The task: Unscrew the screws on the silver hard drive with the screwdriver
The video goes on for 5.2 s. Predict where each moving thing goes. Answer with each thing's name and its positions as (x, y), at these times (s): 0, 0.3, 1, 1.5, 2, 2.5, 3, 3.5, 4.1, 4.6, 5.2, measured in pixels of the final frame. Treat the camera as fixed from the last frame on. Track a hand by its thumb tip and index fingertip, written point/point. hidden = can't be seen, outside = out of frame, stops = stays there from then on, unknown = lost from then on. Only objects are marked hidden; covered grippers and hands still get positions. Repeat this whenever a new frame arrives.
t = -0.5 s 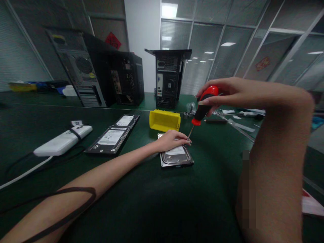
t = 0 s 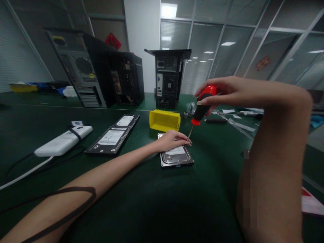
red and black screwdriver: (201, 111) (195, 110) (194, 110) (194, 111) (191, 109) (192, 109) (191, 108) (191, 109) (192, 109) (192, 109) (195, 110)
right hand: (197, 105)/(197, 102) (188, 104)/(193, 101) (187, 105)/(192, 101) (185, 106)/(191, 101) (180, 103)/(186, 98) (182, 101)/(187, 98) (183, 103)/(184, 96) (180, 102)/(187, 97) (185, 98)/(183, 96) (184, 101)/(187, 98) (186, 105)/(190, 96)

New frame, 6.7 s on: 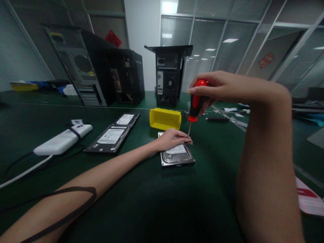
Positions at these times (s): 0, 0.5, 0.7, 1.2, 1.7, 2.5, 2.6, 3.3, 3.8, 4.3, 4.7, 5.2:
right hand: (186, 97)/(189, 97) (187, 97)/(190, 97) (186, 97)/(189, 98) (186, 95)/(187, 97) (184, 96)/(187, 97) (187, 99)/(186, 92) (186, 100)/(187, 94) (183, 101)/(191, 94) (191, 81)/(192, 94) (188, 81)/(188, 98) (191, 81)/(186, 97) (190, 84)/(189, 100)

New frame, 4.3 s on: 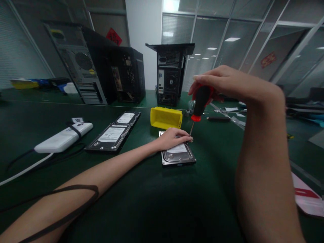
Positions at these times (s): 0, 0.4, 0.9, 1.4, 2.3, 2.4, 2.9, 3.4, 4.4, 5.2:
right hand: (191, 79)/(190, 97) (193, 79)/(188, 95) (192, 82)/(191, 98) (194, 81)/(204, 97) (192, 88)/(192, 93) (191, 87)/(192, 93) (185, 90)/(193, 96) (186, 90)/(192, 94) (185, 89)/(191, 94) (185, 88)/(189, 94)

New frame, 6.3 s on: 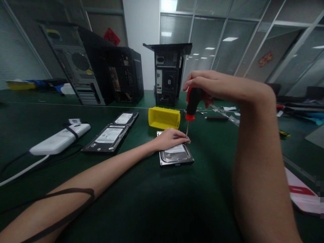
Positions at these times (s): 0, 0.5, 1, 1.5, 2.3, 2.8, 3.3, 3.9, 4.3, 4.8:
right hand: (183, 86)/(183, 93) (181, 89)/(185, 93) (178, 90)/(187, 96) (183, 89)/(188, 93) (181, 88)/(196, 97) (186, 84)/(185, 94) (183, 87)/(181, 91) (188, 84)/(184, 92) (184, 85)/(183, 93) (183, 88)/(183, 90)

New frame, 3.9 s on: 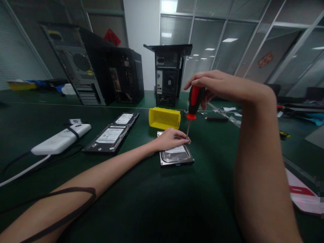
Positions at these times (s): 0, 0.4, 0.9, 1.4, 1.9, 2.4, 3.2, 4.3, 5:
left hand: (189, 142)/(191, 143) (189, 142)/(191, 143) (191, 138)/(191, 143) (190, 137)/(191, 143) (190, 138)/(190, 143) (190, 138)/(190, 143) (190, 135)/(190, 143) (189, 129)/(191, 142) (189, 130)/(191, 143)
right hand: (188, 85)/(184, 92) (184, 86)/(183, 94) (184, 89)/(184, 91) (187, 73)/(188, 96) (188, 82)/(184, 91) (187, 85)/(188, 93) (184, 88)/(186, 91) (188, 83)/(189, 95) (185, 84)/(188, 94)

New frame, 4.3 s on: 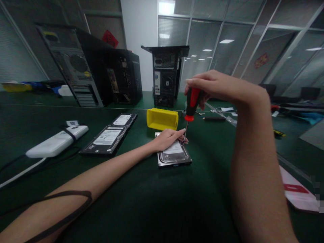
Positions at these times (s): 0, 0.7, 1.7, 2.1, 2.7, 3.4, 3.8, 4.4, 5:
left hand: (186, 129)/(188, 143) (187, 131)/(188, 143) (187, 144)/(189, 143) (187, 144)/(188, 143) (187, 143)/(188, 143) (185, 129)/(188, 143) (184, 126)/(188, 143) stops
right hand: (185, 84)/(186, 97) (181, 85)/(185, 95) (181, 87)/(183, 98) (181, 93)/(182, 97) (182, 89)/(182, 87) (185, 86)/(183, 94) (182, 90)/(184, 92) (188, 83)/(188, 95) (184, 86)/(181, 92)

